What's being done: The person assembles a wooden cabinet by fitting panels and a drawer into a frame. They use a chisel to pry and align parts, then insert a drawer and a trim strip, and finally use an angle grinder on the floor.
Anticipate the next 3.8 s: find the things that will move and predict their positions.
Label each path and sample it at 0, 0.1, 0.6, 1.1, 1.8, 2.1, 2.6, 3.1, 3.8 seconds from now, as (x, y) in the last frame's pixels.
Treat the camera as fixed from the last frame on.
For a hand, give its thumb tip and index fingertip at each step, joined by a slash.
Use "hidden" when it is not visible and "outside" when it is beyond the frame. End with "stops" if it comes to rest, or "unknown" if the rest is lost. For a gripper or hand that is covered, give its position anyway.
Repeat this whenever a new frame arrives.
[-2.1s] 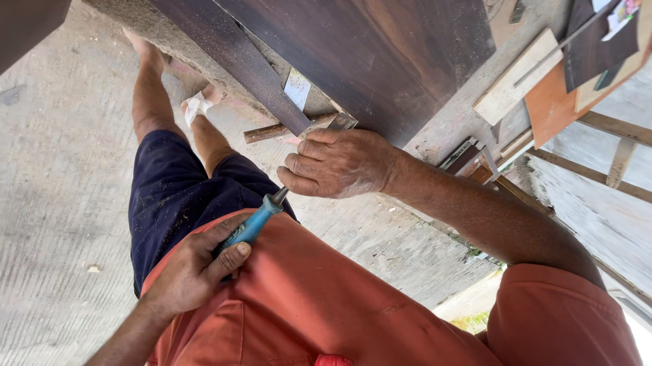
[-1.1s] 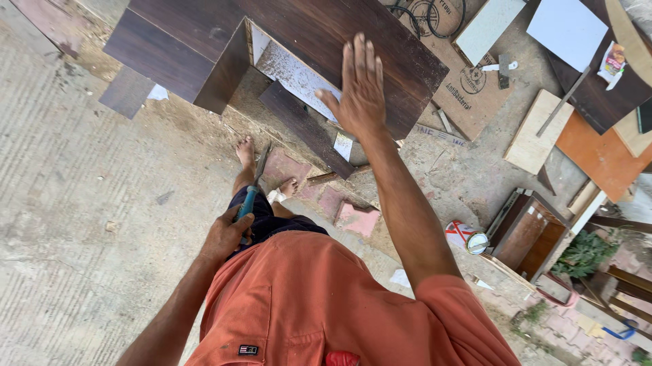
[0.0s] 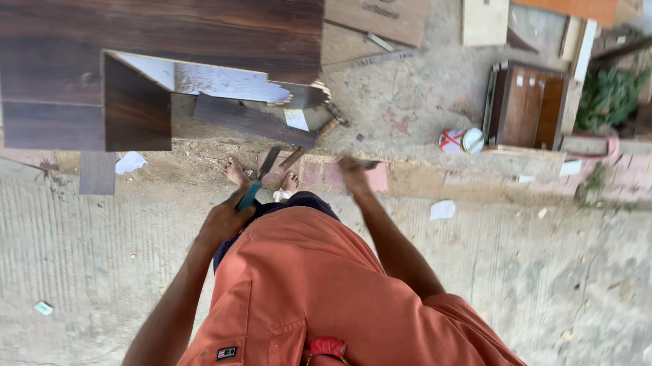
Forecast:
chisel with blue handle: (258, 181) (281, 172) (349, 146) (381, 109) (380, 121) stops
dark wooden cabinet: (163, 56) (163, 56) (163, 56) (163, 56) (175, 42) (176, 36) (199, 25) (180, 17) (175, 6)
left hand: (253, 208)/(247, 201) (274, 198)/(267, 197) (295, 194)/(289, 171) (199, 219)/(191, 209) (94, 150)/(43, 124) (110, 164)/(62, 127) (41, 58)/outside (75, 87)/(63, 93) (75, 95)/(64, 109)
right hand: (335, 153)/(333, 149) (313, 171)/(306, 175) (334, 147)/(332, 148) (357, 109)/(379, 94) (327, 80)/(343, 60) (337, 77)/(350, 65) outside outside outside

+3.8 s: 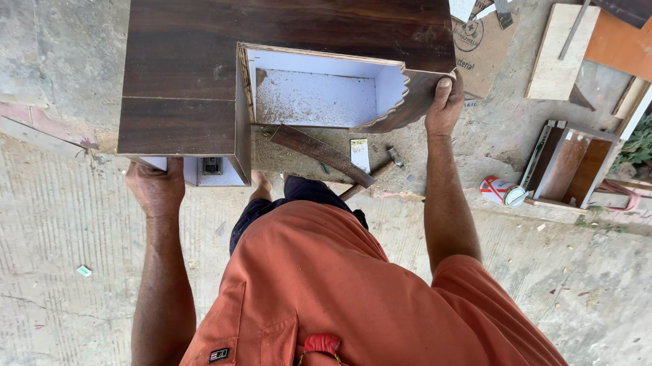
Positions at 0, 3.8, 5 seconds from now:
dark wooden cabinet: (280, 71) (269, 71) (389, 152)
left hand: (177, 145)/(164, 155) (143, 148)/(173, 137) (208, 172)/(211, 152)

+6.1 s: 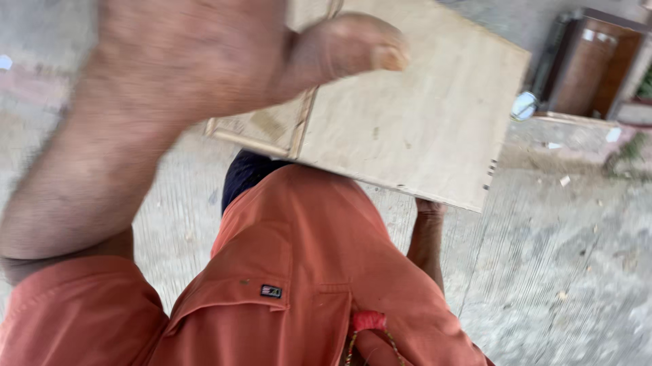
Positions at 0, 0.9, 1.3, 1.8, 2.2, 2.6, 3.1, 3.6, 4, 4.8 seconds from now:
dark wooden cabinet: (392, 112) (358, 94) (357, 87) (368, 83) (358, 93) (360, 80) (292, 26) outside outside outside
left hand: (340, 88)/(314, 8) (422, 145)/(450, 47) (412, 151)/(430, 66) (263, 100)/(232, 48) (220, 88)/(186, 50) (199, 40)/(170, 1) outside outside/(70, 7) (86, 33)/(101, 41) (114, 35)/(126, 44)
right hand: (461, 161)/(445, 140) (463, 168)/(448, 144) (464, 172)/(450, 141) (458, 174)/(442, 150) (452, 181)/(446, 159) (469, 176)/(458, 164) (460, 133)/(488, 97) outside outside outside

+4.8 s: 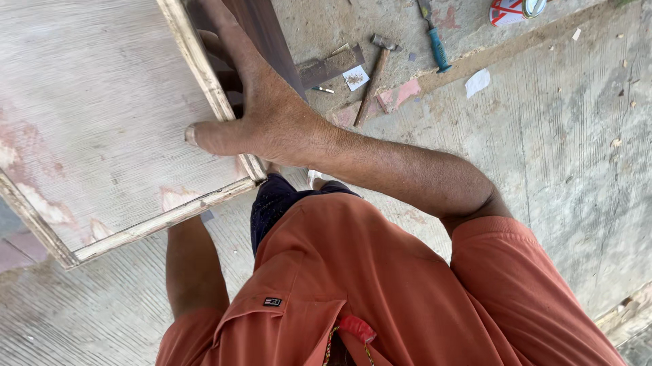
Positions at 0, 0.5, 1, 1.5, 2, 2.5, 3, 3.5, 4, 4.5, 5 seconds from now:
dark wooden cabinet: (127, 117) (183, 69) stops
left hand: (170, 149)/(177, 149) (178, 189)/(175, 185) (280, 233)/(262, 227) (289, 180)/(275, 168) (298, 174)/(282, 164) (395, 167)/(385, 154) (440, 135)/(430, 121) (543, 98)/(535, 88) (559, 97)/(547, 92) (618, 66)/(605, 58) outside
right hand: (202, 144)/(219, 8) (306, 108)/(304, 50) (396, 219)/(404, 205) (394, 172)/(398, 156) (397, 209)/(403, 198) (450, 206)/(452, 200) (484, 198)/(479, 195) (538, 185)/(531, 187) (585, 163)/(579, 163) (638, 124)/(627, 122) outside

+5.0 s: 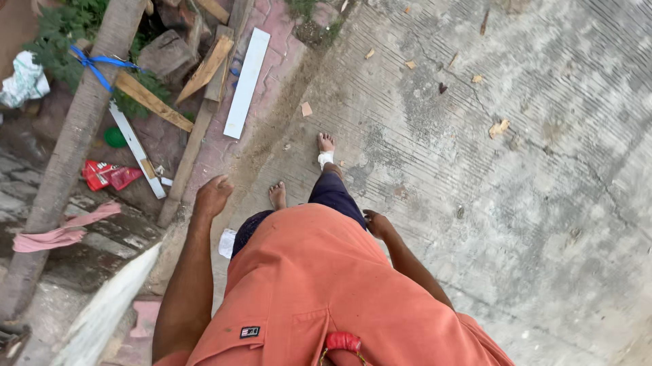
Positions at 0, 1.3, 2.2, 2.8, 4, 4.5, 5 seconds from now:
left hand: (237, 181)/(229, 171) (256, 318)/(249, 318) outside/(269, 365) outside outside outside outside
right hand: (355, 214)/(358, 204) (257, 213)/(254, 198) (179, 325)/(172, 308) outside outside outside unknown

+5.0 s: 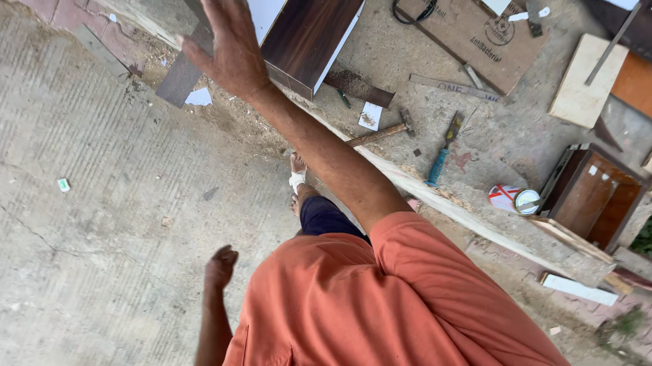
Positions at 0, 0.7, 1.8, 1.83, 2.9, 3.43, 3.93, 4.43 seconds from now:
left hand: (241, 245)/(232, 238) (190, 186)/(184, 180) (187, 126)/(186, 118) (187, 125)/(186, 117) (167, 125)/(168, 117) (169, 134)/(171, 125) (179, 138)/(180, 130) (200, 137)/(200, 128)

